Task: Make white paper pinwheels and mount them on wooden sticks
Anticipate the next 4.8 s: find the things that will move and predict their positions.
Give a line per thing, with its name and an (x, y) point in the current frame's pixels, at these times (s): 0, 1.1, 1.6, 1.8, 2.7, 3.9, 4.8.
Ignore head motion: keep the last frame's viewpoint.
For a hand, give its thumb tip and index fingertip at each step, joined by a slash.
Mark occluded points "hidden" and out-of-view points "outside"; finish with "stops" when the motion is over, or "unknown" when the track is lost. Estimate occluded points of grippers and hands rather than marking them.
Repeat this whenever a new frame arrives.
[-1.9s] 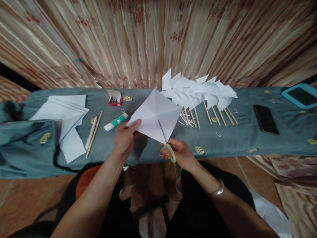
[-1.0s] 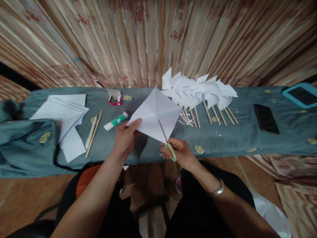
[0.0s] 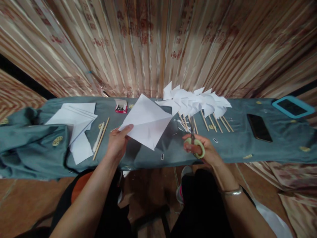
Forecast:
creased white paper square: (146, 122) (155, 122) (143, 116) (137, 114) (143, 116) stops
scissors with pale green handles: (193, 138) (172, 129) (167, 140) (160, 153) (159, 151) stops
left hand: (136, 125)/(133, 123) (164, 136)/(161, 131) (151, 125)/(146, 122) (147, 123)/(141, 119) (150, 126)/(144, 120) (150, 125)/(145, 120) (147, 126)/(143, 124)
right hand: (186, 146)/(184, 140) (165, 132)/(168, 125) (157, 145)/(159, 141) (153, 162)/(154, 159) (152, 158)/(153, 159) stops

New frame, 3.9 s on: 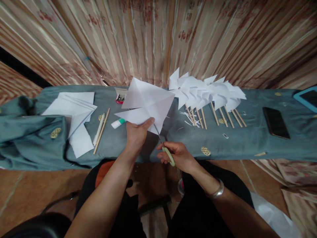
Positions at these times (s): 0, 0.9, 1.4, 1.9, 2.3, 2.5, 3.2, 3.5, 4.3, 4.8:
creased white paper square: (146, 106) (144, 107) (149, 109) (151, 109) (152, 110) (154, 110) (156, 112) stops
left hand: (154, 118)/(148, 112) (151, 119)/(146, 116) (154, 121)/(150, 116) (156, 122)/(151, 119) (156, 122)/(152, 118) (158, 124)/(154, 120) (160, 126)/(156, 123) stops
right hand: (155, 157)/(158, 152) (155, 156)/(158, 153) (156, 154)/(158, 151) (156, 153)/(159, 149) (156, 152)/(159, 149) (156, 152)/(159, 149) (157, 150)/(158, 146) stops

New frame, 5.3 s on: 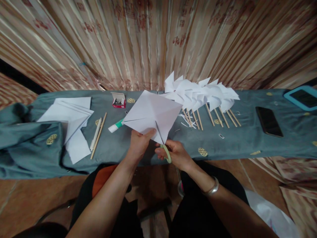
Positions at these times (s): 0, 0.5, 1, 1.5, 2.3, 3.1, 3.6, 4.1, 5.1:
creased white paper square: (153, 116) (153, 116) (153, 116) (153, 116) (142, 119) (150, 127) (150, 127) (150, 127) (153, 128)
scissors with pale green handles: (163, 144) (164, 144) (164, 144) (164, 144) (202, 126) (197, 123) (194, 127) (212, 124) (167, 117)
left hand: (157, 129)/(154, 126) (158, 130)/(154, 127) (158, 130)/(155, 127) (157, 130)/(154, 128) (148, 131)/(142, 122) (145, 128)/(131, 110) (181, 135)/(181, 134) (183, 134)/(188, 131) (150, 136)/(131, 118)
right hand: (154, 151)/(155, 148) (154, 150)/(156, 148) (154, 150)/(156, 148) (153, 151)/(157, 149) (190, 130)/(191, 124) (185, 130)/(187, 123) (184, 135)/(186, 128) (200, 128)/(201, 124) (166, 122)/(165, 115)

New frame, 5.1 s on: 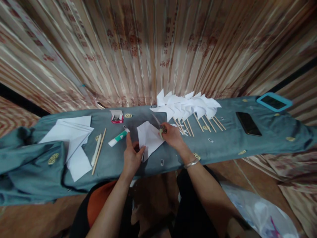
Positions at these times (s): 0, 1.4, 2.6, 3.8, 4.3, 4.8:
creased white paper square: (150, 139) (128, 130) (125, 128) stops
scissors with pale green handles: (161, 128) (155, 134) (147, 156) stops
left hand: (147, 146)/(129, 131) (125, 135)/(123, 129) (120, 133)/(120, 128) stops
right hand: (161, 132)/(160, 126) (144, 139)/(148, 134) (141, 165)/(142, 163) (140, 165)/(142, 163) (140, 165)/(143, 164) (139, 167)/(143, 164)

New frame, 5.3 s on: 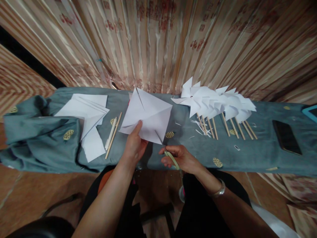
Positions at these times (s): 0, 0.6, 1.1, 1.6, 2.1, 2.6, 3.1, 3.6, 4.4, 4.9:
creased white paper square: (147, 117) (149, 118) (150, 120) (152, 120) stops
left hand: (142, 122)/(142, 116) (144, 124)/(144, 118) (145, 124)/(146, 119) (147, 125)/(147, 121) stops

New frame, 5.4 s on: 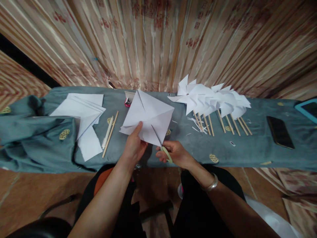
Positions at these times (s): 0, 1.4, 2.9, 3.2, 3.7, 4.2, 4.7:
creased white paper square: (148, 118) (167, 132) (144, 114) stops
scissors with pale green handles: (162, 146) (194, 129) (170, 149) (170, 148) stops
left hand: (143, 123)/(143, 117) (145, 117)/(161, 121) (149, 123)/(141, 110) (152, 124)/(144, 110) stops
right hand: (153, 155)/(157, 153) (184, 134)/(185, 127) (164, 160)/(163, 158) (164, 159)/(164, 158) stops

